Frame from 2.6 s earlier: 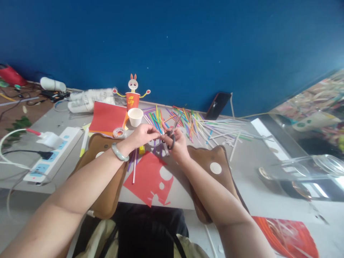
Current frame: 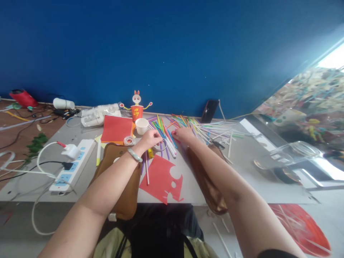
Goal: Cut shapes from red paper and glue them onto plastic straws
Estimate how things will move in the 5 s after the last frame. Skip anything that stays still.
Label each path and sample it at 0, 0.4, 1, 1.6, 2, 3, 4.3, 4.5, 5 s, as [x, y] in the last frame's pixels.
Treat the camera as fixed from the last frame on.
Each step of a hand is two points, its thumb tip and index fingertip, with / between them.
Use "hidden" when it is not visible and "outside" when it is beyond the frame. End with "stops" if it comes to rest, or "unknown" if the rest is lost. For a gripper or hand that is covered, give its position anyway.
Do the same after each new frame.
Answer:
round red paper cutout: [174, 133] [172, 128] [170, 132] [172, 132] [174, 134] [172, 142] [172, 149] stops
left hand: [161, 140]/[161, 140] [162, 139]/[161, 139] [166, 135]/[164, 136] [167, 135]/[164, 136] [166, 135]/[164, 135] [167, 140]/[165, 140] [167, 146]/[166, 146] [167, 145]/[165, 145] [167, 144]/[165, 143]
right hand: [173, 133]/[176, 135] [176, 130]/[176, 131] [174, 140]/[169, 135] [171, 139]/[173, 134] [175, 136]/[177, 138] [171, 141]/[170, 141] [169, 141]/[170, 145] [169, 140]/[170, 144] [170, 141]/[170, 140]

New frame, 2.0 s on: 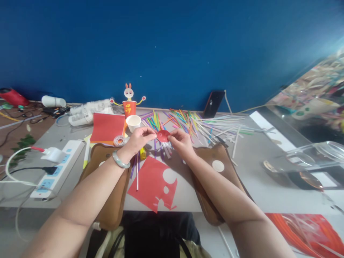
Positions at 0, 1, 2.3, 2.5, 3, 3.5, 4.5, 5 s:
round red paper cutout: [163, 135] [160, 144] [160, 153] [160, 153] [159, 151] [160, 152] [162, 149] [157, 149]
left hand: [157, 135]/[156, 135] [158, 140]/[156, 140] [159, 147]/[158, 147] [159, 146]/[157, 146] [159, 145]/[157, 144] [162, 147]/[157, 139] [161, 144]/[161, 138] [158, 142]/[159, 139]
right hand: [167, 136]/[170, 137] [163, 142]/[162, 141] [159, 143]/[162, 145] [159, 141]/[162, 145] [161, 142]/[162, 140] [159, 143]/[162, 145] [164, 135]/[166, 139] [160, 143]/[162, 145]

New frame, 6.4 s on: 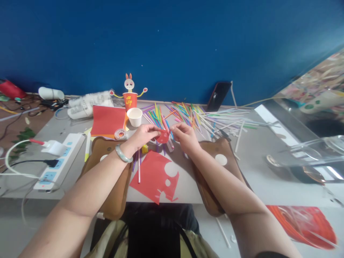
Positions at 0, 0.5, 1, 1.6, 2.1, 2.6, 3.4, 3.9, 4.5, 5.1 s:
round red paper cutout: [163, 136] [166, 141] [166, 142] [164, 142] [164, 143] [164, 144] [161, 138] [160, 138] [161, 139] [159, 134]
left hand: [162, 132]/[162, 132] [166, 137]/[167, 134] [168, 139]/[164, 138] [165, 135]/[162, 138] [167, 138]/[164, 139] [167, 139]/[163, 140] [160, 132]/[159, 136] [161, 132]/[159, 136] [161, 133]/[159, 137] [158, 127]/[156, 131]
right hand: [170, 126]/[172, 131] [169, 128]/[170, 131] [166, 129]/[167, 133] [164, 132]/[166, 136] [164, 133]/[167, 136] [163, 134]/[166, 136] [166, 130]/[167, 134] [165, 132]/[166, 135] [166, 134]/[167, 137] [170, 126]/[170, 134]

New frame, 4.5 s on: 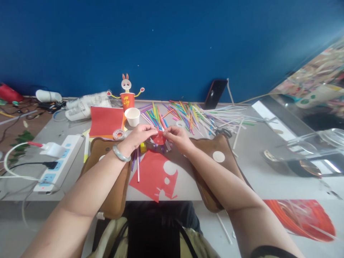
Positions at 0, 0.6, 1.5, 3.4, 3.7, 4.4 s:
round red paper cutout: [159, 138] [157, 133] [151, 125] hidden hidden [151, 121]
black hot glue gun: [49, 106] [49, 106] [49, 106] [31, 106] outside [183, 136]
left hand: [158, 131]/[157, 136] [156, 126]/[154, 130] [149, 119]/[148, 123] unknown
right hand: [163, 133]/[165, 136] [167, 125]/[168, 132] [157, 137]/[155, 138] [51, 115]/[37, 104] outside [187, 148]/[181, 144]

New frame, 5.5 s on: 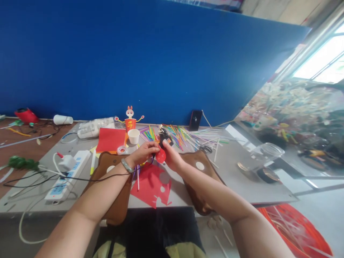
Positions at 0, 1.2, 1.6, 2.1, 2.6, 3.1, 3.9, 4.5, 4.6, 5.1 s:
round red paper cutout: [160, 156] [157, 153] [159, 158] [160, 161] [160, 161] [159, 162] hidden hidden hidden hidden
black hot glue gun: [164, 138] [174, 147] [172, 149] [171, 149] [173, 148] [173, 148] [174, 147] [174, 147] [176, 146] [173, 149]
tiny red paper strip: hidden hidden hidden hidden hidden hidden [163, 155] [161, 153] [158, 149] [155, 147]
left hand: [161, 149]/[158, 150] [158, 149]/[156, 150] [160, 154]/[159, 156] [160, 158]/[161, 159] [161, 157]/[162, 158] [159, 158]/[160, 160] [162, 156]/[160, 156] [162, 154]/[158, 156] [160, 151]/[156, 153] [157, 147]/[155, 150]
right hand: [164, 140]/[156, 142] [166, 148]/[166, 154] [163, 152]/[164, 153] [162, 153]/[164, 153] [164, 152]/[165, 152] [164, 151]/[166, 151] [164, 151]/[166, 151] [165, 150]/[165, 151] [167, 148]/[166, 150] [165, 154]/[168, 161]

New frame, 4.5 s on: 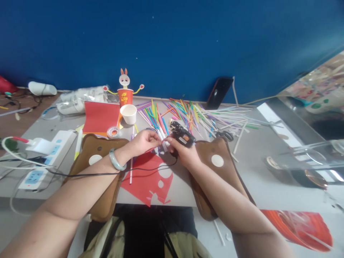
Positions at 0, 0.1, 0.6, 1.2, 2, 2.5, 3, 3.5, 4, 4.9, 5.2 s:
black hot glue gun: [182, 134] [185, 133] [179, 138] [178, 138] [177, 138] [177, 138] [185, 133] [177, 137] [175, 138] [179, 132] [177, 133]
tiny red paper strip: [162, 141] [159, 135] [155, 131] [156, 130] [158, 131] [157, 130] [153, 127] [153, 128] stops
left hand: [163, 143]/[159, 143] [161, 138]/[156, 139] [157, 133]/[155, 135] [159, 131]/[156, 134] [159, 131]/[157, 133] [158, 130]/[155, 133] [154, 127]/[151, 130] [154, 128]/[152, 131] [155, 129]/[152, 132] [154, 127]/[151, 131] [156, 129]/[155, 132]
right hand: [168, 137]/[169, 138] [172, 135]/[170, 136] [168, 143]/[171, 153] [168, 144]/[170, 154] [168, 145]/[170, 154] [168, 145]/[170, 154] [176, 139]/[176, 147] [174, 143]/[175, 149] [171, 142]/[172, 149] [174, 131]/[173, 138] [172, 135]/[172, 142]

